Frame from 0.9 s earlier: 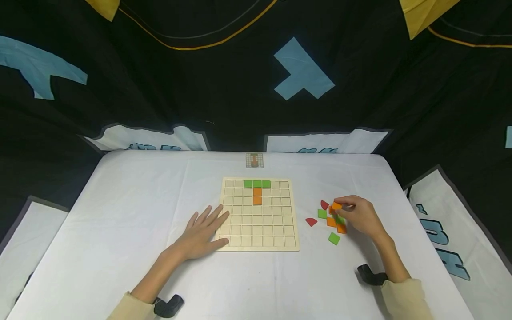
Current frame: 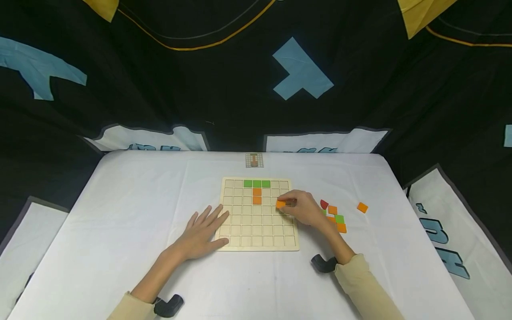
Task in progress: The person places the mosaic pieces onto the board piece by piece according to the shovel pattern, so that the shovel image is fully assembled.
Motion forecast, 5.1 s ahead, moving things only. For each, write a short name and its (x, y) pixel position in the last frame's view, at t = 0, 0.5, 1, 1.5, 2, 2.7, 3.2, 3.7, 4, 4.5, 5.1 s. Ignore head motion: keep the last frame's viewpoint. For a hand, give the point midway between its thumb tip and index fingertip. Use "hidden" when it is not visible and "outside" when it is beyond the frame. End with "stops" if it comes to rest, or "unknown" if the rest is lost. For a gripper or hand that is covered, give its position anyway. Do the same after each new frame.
orange square tile: (281, 204) (263, 206) (259, 208) stops
right hand: (273, 204) (256, 205) (251, 207) (250, 207) (250, 207) (250, 207) (250, 209) (260, 208) (285, 204) (337, 201) (354, 208)

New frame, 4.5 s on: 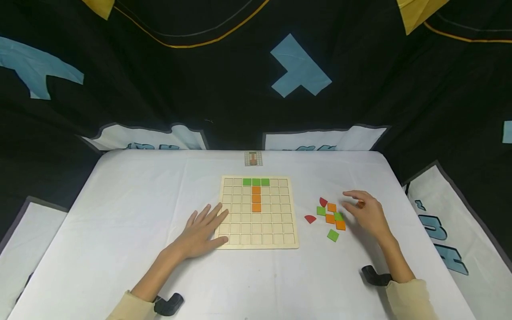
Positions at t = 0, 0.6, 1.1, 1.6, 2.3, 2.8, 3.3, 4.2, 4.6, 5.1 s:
orange square tile: (362, 205) (362, 206) (362, 205) (350, 201) (305, 202) (271, 212) (261, 218) (257, 217) stops
right hand: (336, 199) (353, 205) (354, 206) (343, 201) (298, 203) (264, 211) (254, 217) (250, 217) (251, 217) (271, 211)

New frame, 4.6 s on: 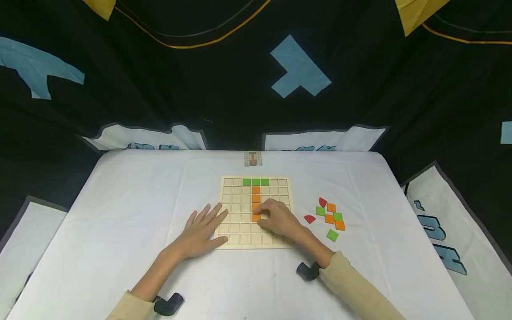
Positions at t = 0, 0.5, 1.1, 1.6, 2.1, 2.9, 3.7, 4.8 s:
orange square tile: (331, 208) (331, 208) (331, 208) (331, 208) (331, 206) (303, 208) (271, 217) (266, 218)
right hand: (250, 217) (271, 211) (318, 204) (324, 208) (325, 206) (295, 208) (264, 216) (262, 217)

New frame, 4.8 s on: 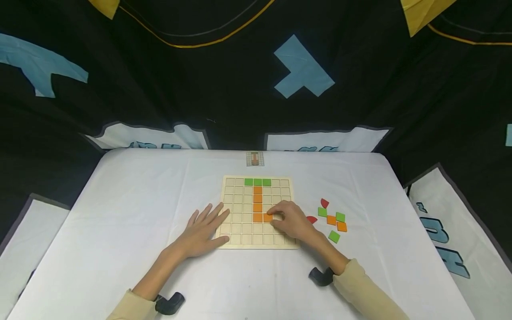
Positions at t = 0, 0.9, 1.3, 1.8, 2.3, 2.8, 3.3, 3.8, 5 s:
orange square tile: (331, 220) (331, 220) (331, 220) (331, 219) (315, 213) (285, 212) (259, 212) (249, 218) (248, 217)
right hand: (264, 218) (316, 213) (326, 218) (324, 219) (307, 213) (276, 213) (252, 211) (242, 217) (241, 216)

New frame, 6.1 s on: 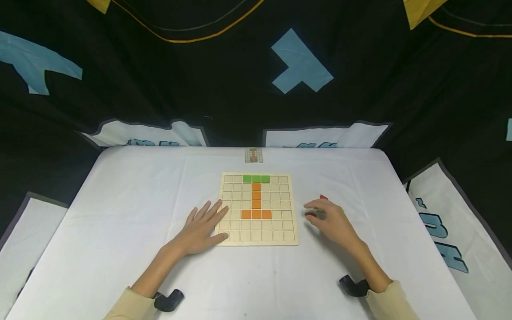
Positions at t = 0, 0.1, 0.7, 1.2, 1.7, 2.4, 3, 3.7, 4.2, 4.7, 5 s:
orange square tile: hidden hidden (340, 222) (341, 223) (341, 223) (305, 219) (268, 223) (257, 224) stops
right hand: (299, 212) (307, 212) (335, 220) (334, 222) (334, 223) (299, 219) (261, 223) (251, 224) (250, 224) (251, 224) (258, 221)

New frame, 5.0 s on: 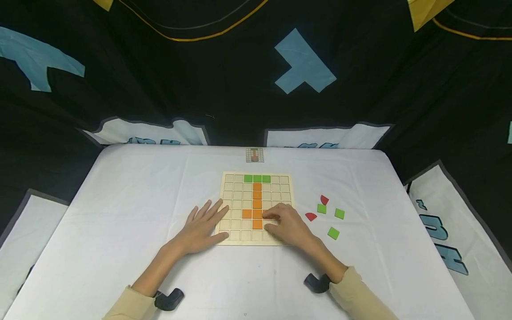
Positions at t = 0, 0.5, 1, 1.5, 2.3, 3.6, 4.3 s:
green square tile: (340, 214) (340, 214) (340, 214) (340, 213) (337, 211) (272, 224) (268, 225)
right hand: (258, 221) (298, 210) (333, 213) (335, 214) (332, 211) (267, 223) (263, 224)

